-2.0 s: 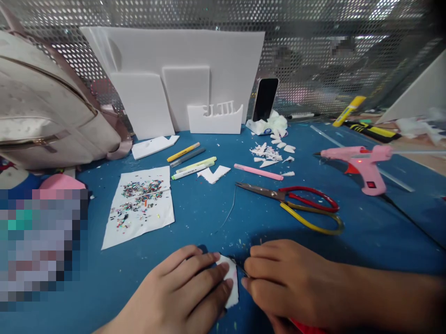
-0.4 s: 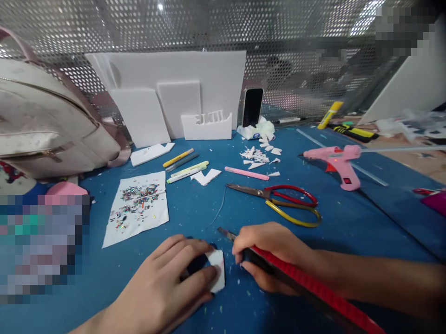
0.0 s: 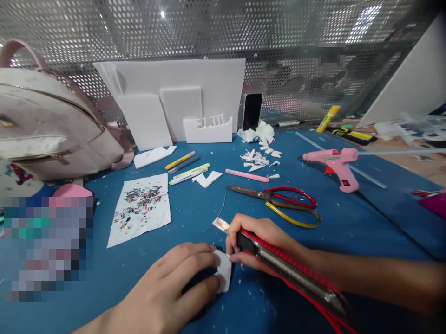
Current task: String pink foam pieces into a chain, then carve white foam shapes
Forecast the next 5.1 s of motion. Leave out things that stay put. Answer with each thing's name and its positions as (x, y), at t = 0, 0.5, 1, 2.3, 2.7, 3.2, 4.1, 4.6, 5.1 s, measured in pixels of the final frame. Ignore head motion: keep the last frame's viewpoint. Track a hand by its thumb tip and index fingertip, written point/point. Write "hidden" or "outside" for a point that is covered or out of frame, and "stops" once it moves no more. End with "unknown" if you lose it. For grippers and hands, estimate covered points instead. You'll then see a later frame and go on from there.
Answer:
red utility knife: (286, 269) (286, 270) (282, 280) (269, 157) (293, 176) (300, 263) (312, 258) (307, 270) (304, 281)
notched white foam piece: (222, 271) (224, 269) (225, 273) (225, 274) (227, 267) (229, 263) (218, 261) (218, 264) (218, 266)
left hand: (214, 285)/(225, 278) (210, 285)/(224, 282) (215, 290)/(226, 266) (192, 275)/(221, 281) (219, 301)/(230, 286) (218, 282)/(228, 278) (209, 263)/(211, 248) (201, 272)/(219, 271) (210, 275)/(220, 272)
right hand: (229, 261)/(232, 246) (231, 257)/(234, 248) (235, 260)/(235, 259) (254, 148)/(258, 145) (243, 178)/(240, 186) (250, 255)/(241, 248) (263, 263)/(249, 261) (262, 274)/(247, 268) (257, 284)/(243, 274)

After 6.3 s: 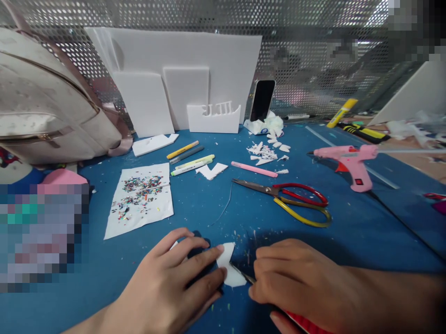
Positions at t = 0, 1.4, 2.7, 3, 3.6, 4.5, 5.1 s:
red utility knife: (303, 322) (329, 325) (333, 333) (338, 317) (346, 311) (362, 287) (345, 282)
left hand: (219, 282)/(227, 273) (216, 288)/(230, 280) (217, 285)/(233, 278) (217, 285)/(234, 276) (218, 286)/(235, 279) (223, 276)/(244, 258) (220, 277)/(238, 236)
right hand: (269, 307)/(260, 311) (283, 298)/(264, 304) (282, 309)/(282, 321) (287, 296)/(276, 313) (294, 293)/(280, 307) (288, 283)/(262, 272) (278, 292)/(256, 271)

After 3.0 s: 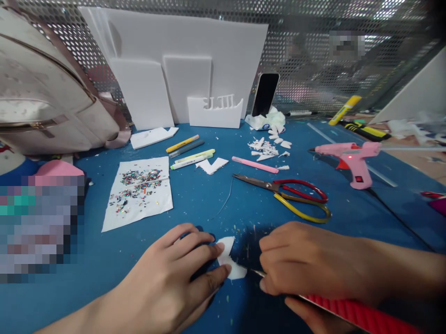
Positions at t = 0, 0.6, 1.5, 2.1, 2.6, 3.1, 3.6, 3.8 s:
red utility knife: (338, 309) (345, 303) (364, 280) (346, 275) (347, 302) (356, 287) (348, 294) (344, 299)
left hand: (217, 277)/(233, 268) (217, 279)/(235, 271) (223, 269)/(244, 251) (219, 270)/(239, 230) (220, 269)/(237, 227) (220, 268)/(235, 226) (226, 274)/(233, 225) (234, 274)/(226, 237)
right hand: (287, 288)/(275, 305) (294, 286)/(279, 299) (288, 276)/(263, 265) (278, 284)/(256, 264) (273, 280)/(258, 277) (282, 274)/(264, 276) (278, 283)/(259, 268) (274, 281)/(260, 269)

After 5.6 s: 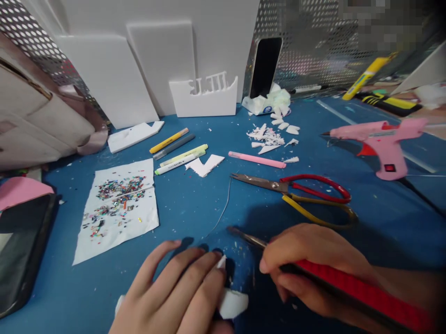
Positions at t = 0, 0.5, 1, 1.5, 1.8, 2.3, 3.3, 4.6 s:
red utility knife: (341, 286) (322, 327) outside (312, 211) (300, 124) (246, 316) (302, 264) outside
notched white foam piece: (230, 295) (210, 313) (180, 234) (165, 246) (172, 256) (180, 293) (114, 248) (168, 258)
triangular white foam piece: (120, 304) (120, 304) (120, 304) (120, 304) (120, 304) (120, 304) (120, 304) outside
left hand: (232, 315)/(224, 274) outside/(202, 270) (169, 237)/(185, 226) (166, 265)/(166, 256) (169, 268)/(171, 270) (185, 306)/(174, 309) (109, 263)/(122, 269) outside/(209, 314)
right hand: (270, 272)/(266, 271) (247, 307)/(242, 276) (235, 298)/(233, 281) (259, 183)/(268, 168) (266, 125)/(280, 113) (157, 308)/(158, 257) (188, 286)/(221, 226) (298, 310)/(285, 290)

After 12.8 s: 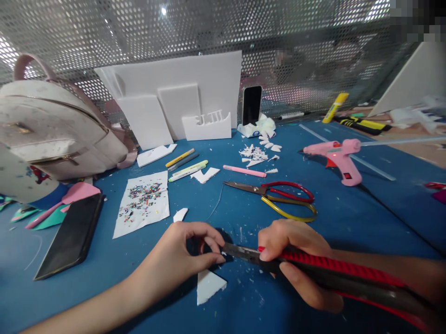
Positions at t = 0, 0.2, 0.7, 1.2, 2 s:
red utility knife: (331, 275) (335, 277) (338, 266) (340, 290) (342, 294)
left hand: (225, 256)/(225, 253) (227, 257)/(224, 258) (221, 264)/(222, 272) (229, 165)/(231, 171) (211, 169)/(218, 174)
right hand: (279, 267)/(268, 260) (282, 271)/(269, 263) (284, 258)/(272, 253) (288, 289)/(275, 276) (284, 289)/(271, 278)

